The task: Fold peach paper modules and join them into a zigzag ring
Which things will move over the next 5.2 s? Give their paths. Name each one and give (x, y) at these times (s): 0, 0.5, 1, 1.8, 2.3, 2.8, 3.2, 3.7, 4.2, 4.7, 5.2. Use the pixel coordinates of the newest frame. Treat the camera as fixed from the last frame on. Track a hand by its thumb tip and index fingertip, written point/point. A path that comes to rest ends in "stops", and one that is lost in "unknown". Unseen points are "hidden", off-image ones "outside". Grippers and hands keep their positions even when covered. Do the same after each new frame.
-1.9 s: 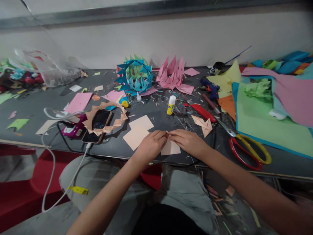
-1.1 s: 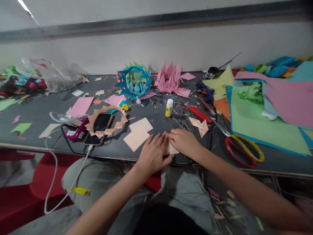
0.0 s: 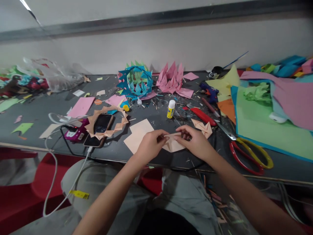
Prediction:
folded peach paper module: (172, 142) (170, 140) (169, 143) (170, 151) (170, 151) (169, 150) (170, 151) (169, 152) (170, 153) stops
left hand: (168, 137)/(170, 137) (164, 136)/(160, 144) (163, 137)/(159, 140) (165, 145)/(165, 145) (166, 149)/(167, 145) (164, 148)/(166, 146) (164, 149)/(164, 147) (164, 151)/(165, 147) (166, 149)/(168, 147) (177, 165)/(172, 149) (177, 169)/(170, 145)
right hand: (175, 138)/(175, 134) (172, 135)/(175, 143) (172, 135)/(174, 137) (171, 143)/(168, 142) (174, 145)/(169, 145) (173, 146)/(169, 146) (173, 146)/(169, 146) (173, 147)/(169, 147) (172, 147)/(169, 148) (170, 155)/(174, 155) (171, 142)/(172, 148)

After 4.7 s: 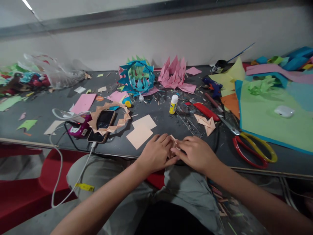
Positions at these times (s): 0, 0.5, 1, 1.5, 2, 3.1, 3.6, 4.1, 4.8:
folded peach paper module: (173, 147) (173, 149) (171, 147) (171, 143) (171, 144) (168, 142) stops
left hand: (179, 159)/(174, 144) (180, 163)/(173, 139) (170, 155)/(167, 149) (167, 150)/(166, 147) (164, 139)/(167, 140) (160, 142)/(163, 142) (159, 146)/(161, 145) (169, 156)/(166, 143) (175, 164)/(166, 142)
right hand: (173, 149)/(177, 150) (173, 137)/(175, 143) (177, 142)/(170, 138) (176, 143)/(174, 138) (175, 136)/(173, 135) (168, 139)/(165, 140) stops

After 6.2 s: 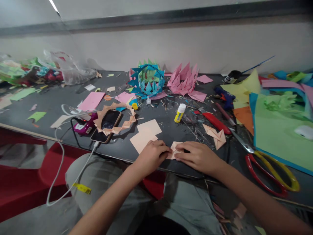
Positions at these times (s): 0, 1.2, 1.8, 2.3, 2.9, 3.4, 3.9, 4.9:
folded peach paper module: (174, 150) (172, 150) (176, 149) (177, 148) (182, 147) (178, 152) stops
left hand: (169, 154)/(172, 154) (165, 165)/(165, 164) (174, 172)/(173, 155) (173, 149)/(174, 148) (178, 148)/(177, 147) (171, 150)/(171, 152) (168, 151)/(171, 152) (170, 158)/(170, 153)
right hand: (179, 157)/(175, 158) (175, 150)/(177, 153) (178, 150)/(180, 148) (180, 148)/(179, 143) (182, 141)/(180, 140) (177, 146)/(175, 148) (181, 150)/(177, 152) (184, 151)/(179, 147)

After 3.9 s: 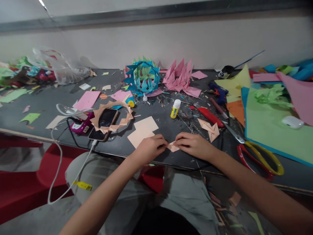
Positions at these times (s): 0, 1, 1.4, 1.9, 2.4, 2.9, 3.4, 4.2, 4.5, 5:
folded peach paper module: (173, 147) (174, 146) (176, 142) (176, 144) (175, 144) (176, 143) (177, 143) (208, 117) stops
peach paper sheet: (147, 124) (147, 124) (147, 124) (147, 124) (147, 124) (147, 124) (147, 124) (147, 124) (145, 121) (172, 142)
left hand: (165, 147)/(168, 147) (167, 153)/(167, 148) (174, 151)/(172, 147) (173, 150)/(174, 151) (170, 155)/(171, 155) (175, 167)/(176, 152) (176, 164)/(174, 154) (141, 134)/(137, 122) (140, 127)/(140, 118) (167, 141)/(165, 128)
right hand: (177, 144)/(173, 147) (180, 146)/(175, 142) (178, 150)/(174, 145) (177, 147)/(176, 149) (178, 145)/(179, 148) (177, 145)/(178, 147) (180, 143)/(179, 145) (198, 127)/(199, 121) (187, 131)/(184, 130) (176, 137)/(173, 127)

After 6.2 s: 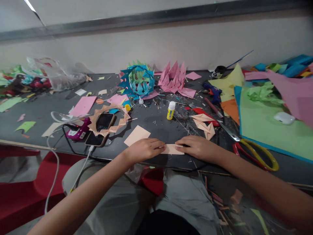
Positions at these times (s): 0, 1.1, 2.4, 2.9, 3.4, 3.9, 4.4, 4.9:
peach paper sheet: (172, 149) (173, 148) (172, 149) (171, 142) (180, 146) (180, 152) (181, 157) (181, 157)
left hand: (160, 151)/(166, 150) (163, 156)/(169, 150) (162, 152)/(163, 151) (164, 137)/(164, 141) (177, 141)/(175, 147) (170, 140)/(168, 143) (175, 148)/(177, 147) (175, 152)/(177, 149)
right hand: (181, 149)/(174, 149) (180, 149)/(172, 148) (181, 150)/(177, 146) (175, 140)/(173, 142) (183, 141)/(185, 147) (183, 141)/(185, 145) (182, 146)/(179, 146) (185, 150)/(178, 147)

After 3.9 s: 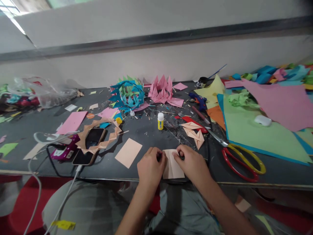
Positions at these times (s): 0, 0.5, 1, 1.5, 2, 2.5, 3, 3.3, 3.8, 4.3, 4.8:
peach paper sheet: (173, 164) (174, 170) (175, 169) (174, 169) (174, 170) (177, 168) (172, 168) (172, 165) stops
left hand: (163, 152)/(161, 156) (168, 160)/(170, 159) (168, 165)/(170, 161) (166, 167)/(170, 162) (167, 167)/(171, 161) (178, 178)/(175, 158) (170, 185)/(168, 165) (174, 180)/(170, 167) (168, 154)/(170, 151) (166, 154)/(165, 159) (167, 159)/(166, 160)
right hand: (176, 152)/(178, 156) (175, 157)/(172, 158) (177, 161)/(171, 158) (177, 161)/(172, 160) (177, 162)/(172, 161) (182, 170)/(180, 168) (173, 164)/(169, 153) (173, 186)/(169, 166) (184, 160)/(178, 160) (173, 155)/(173, 157) (171, 153)/(173, 156)

